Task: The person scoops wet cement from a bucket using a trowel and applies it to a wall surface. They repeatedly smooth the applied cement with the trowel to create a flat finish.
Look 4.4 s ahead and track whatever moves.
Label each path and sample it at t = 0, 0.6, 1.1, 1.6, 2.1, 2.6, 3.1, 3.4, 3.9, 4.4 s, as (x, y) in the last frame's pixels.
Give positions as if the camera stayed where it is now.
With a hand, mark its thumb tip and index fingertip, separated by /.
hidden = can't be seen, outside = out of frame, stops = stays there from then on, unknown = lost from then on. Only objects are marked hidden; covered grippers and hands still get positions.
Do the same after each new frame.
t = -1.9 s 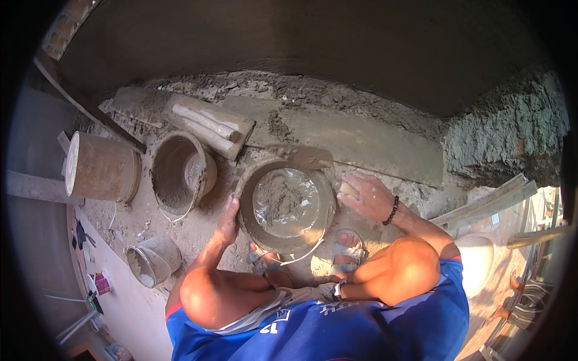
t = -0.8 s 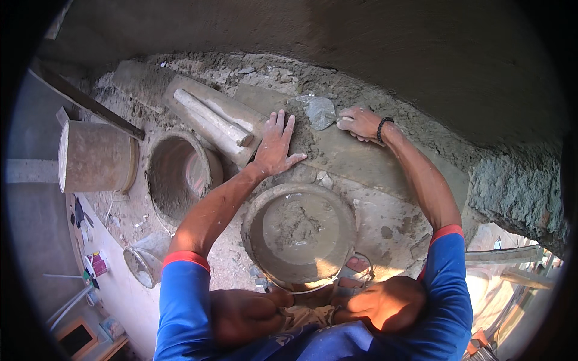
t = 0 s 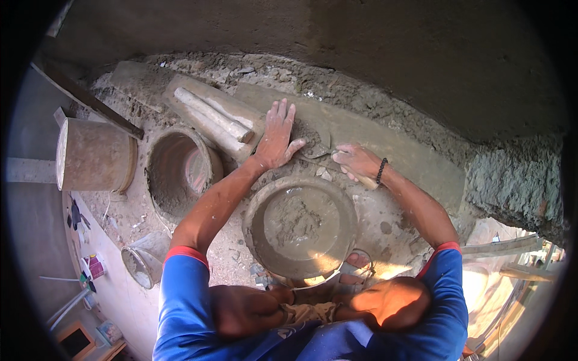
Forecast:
wooden-handled steel trowel: (321, 147) (352, 172) (356, 172) (300, 138) (337, 146) (362, 157) (358, 114) (363, 108) (369, 100) (374, 105)
left hand: (305, 141)/(292, 106) (275, 120)/(268, 109) (298, 161)/(292, 129) (296, 139)/(286, 114) (263, 111)/(260, 95) (240, 122)/(250, 115) (243, 137)/(251, 134) (240, 142)/(247, 139) (245, 142)/(251, 139) (240, 144)/(247, 142)
right hand: (336, 158)/(335, 154) (369, 214)/(371, 190) (362, 192)/(362, 185) (301, 152)/(305, 158) (351, 182)/(350, 168) (385, 194)/(390, 170) (365, 112)/(365, 123) (368, 108)/(369, 120) (383, 105)/(387, 111) (397, 111)/(400, 107)

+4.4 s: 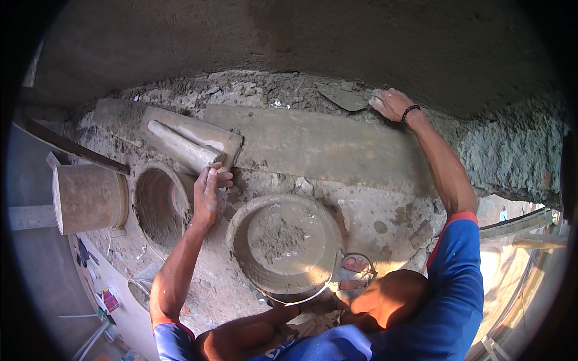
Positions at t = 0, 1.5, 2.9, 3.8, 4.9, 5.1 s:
wooden-handled steel trowel: (349, 99) (363, 143) (289, 209) (301, 199) (292, 229) (294, 212)
bucket of wet cement: (284, 244) (284, 244) (287, 238) (296, 200) (286, 212) (296, 221)
left hand: (211, 168)/(220, 164) (222, 169)/(230, 162) (263, 272)/(257, 252) (263, 234)/(253, 214) (260, 239)/(251, 226) (264, 236)/(244, 213)
right hand: (373, 101)/(377, 96) (393, 163)/(395, 142) (313, 234)/(317, 230) (323, 219)/(327, 213) (319, 245)/(325, 235) (320, 224)/(325, 217)

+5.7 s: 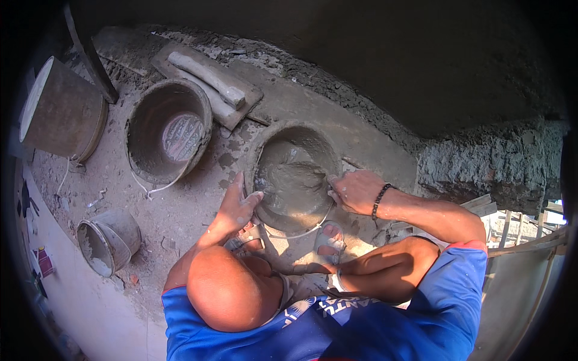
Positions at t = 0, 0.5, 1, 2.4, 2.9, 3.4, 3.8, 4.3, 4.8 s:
wooden-handled steel trowel: (307, 176) (301, 137) (297, 187) (316, 150) (290, 167) (302, 173) (297, 152) (294, 184) (312, 159)
bucket of wet cement: (294, 178) (290, 174) (288, 176) (297, 178) (292, 174) (294, 173) (292, 164) (292, 155) (296, 178)
left hand: (256, 191)/(249, 172) (258, 194)/(246, 172) (252, 196)/(238, 173) (265, 197)/(257, 178) (261, 195)/(249, 171) (265, 189)/(243, 165) (261, 186)/(236, 163) (260, 182)/(243, 156) (263, 195)/(254, 173)
right hand: (339, 197)/(343, 194) (338, 159)/(341, 153) (328, 204)/(331, 201) (338, 175)/(338, 173) (312, 181)/(316, 177) (318, 193)/(321, 189) (318, 167)/(323, 163) (313, 196)/(323, 188) (328, 182)/(332, 179)

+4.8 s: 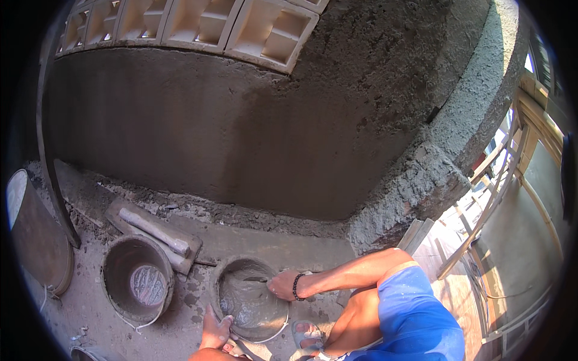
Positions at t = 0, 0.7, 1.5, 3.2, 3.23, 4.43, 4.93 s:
wooden-handled steel trowel: (256, 280) (250, 268) (250, 262) (258, 295) (253, 286) (258, 314) (247, 271)
bucket of wet cement: (249, 298) (247, 300) (242, 302) (250, 304) (248, 304) (247, 306) (242, 308)
left hand: (229, 318)/(216, 305) (227, 321)/(210, 304) (217, 319)/(204, 308) (225, 305)/(216, 296) (224, 304)/(214, 296) (221, 306)/(211, 298) (212, 311)/(203, 301)
right hand: (276, 292)/(279, 289) (276, 279)/(279, 278) (278, 268)/(283, 267) (276, 297)/(281, 292) (277, 293)/(282, 288) (285, 311)/(289, 309) (273, 282)/(274, 281)

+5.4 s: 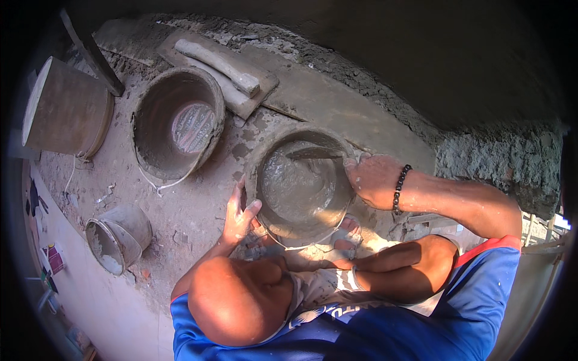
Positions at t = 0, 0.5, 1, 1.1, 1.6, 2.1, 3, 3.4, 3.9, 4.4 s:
wooden-handled steel trowel: (321, 153) (302, 190) (319, 139) (325, 143) (347, 205) (315, 166) (410, 146) (380, 220) (434, 158) (423, 136)
bucket of wet cement: (301, 186) (314, 180) (317, 178) (314, 176) (315, 179) (299, 178) (307, 178) stops
left hand: (260, 203)/(246, 177) (285, 205)/(268, 171) (285, 199)/(270, 162) (284, 201)/(270, 165) (279, 201)/(264, 169) (260, 197)/(244, 169) (256, 225)/(264, 225) (288, 130)/(296, 112) (321, 133)/(329, 92) (381, 129)/(384, 102)
right hand: (356, 185)/(358, 181) (332, 205)/(332, 201) (339, 165)/(341, 157) (339, 171)/(341, 165) (329, 212)/(334, 212) (354, 196)/(350, 184) (409, 195)/(414, 179) (384, 248)/(387, 241) (426, 166)/(428, 166) (413, 135)/(413, 141)

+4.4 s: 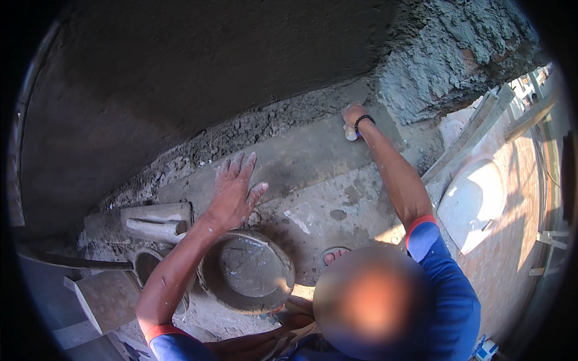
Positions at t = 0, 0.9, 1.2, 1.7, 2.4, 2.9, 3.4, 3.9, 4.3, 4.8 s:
wooden-handled steel trowel: (356, 99) (338, 112) (335, 113) (349, 98) (326, 122) (328, 109) (332, 104) (327, 102) (343, 96) (322, 106)
near-empty bucket with reddish bottom: (154, 269) (154, 269) (154, 269) (154, 269) (154, 269) (154, 269) (154, 269) (154, 269) (154, 269) (168, 277)
left hand: (263, 188)/(250, 156) (272, 165)/(260, 150) (266, 170)/(255, 154) (251, 180)/(242, 164) (212, 236)/(204, 213) (196, 268)/(186, 245) (192, 272)/(179, 254) (190, 282)/(176, 264) (170, 284)/(154, 273) (167, 305)/(170, 302)
right hand: (344, 110)/(352, 112) (317, 115)/(324, 118) (308, 119)/(317, 121) (333, 124)/(343, 118) (336, 118)/(343, 122) (346, 107)/(348, 99) (348, 96)/(349, 87) (344, 92)/(347, 85) (361, 93)/(361, 84) (352, 104)/(354, 93)

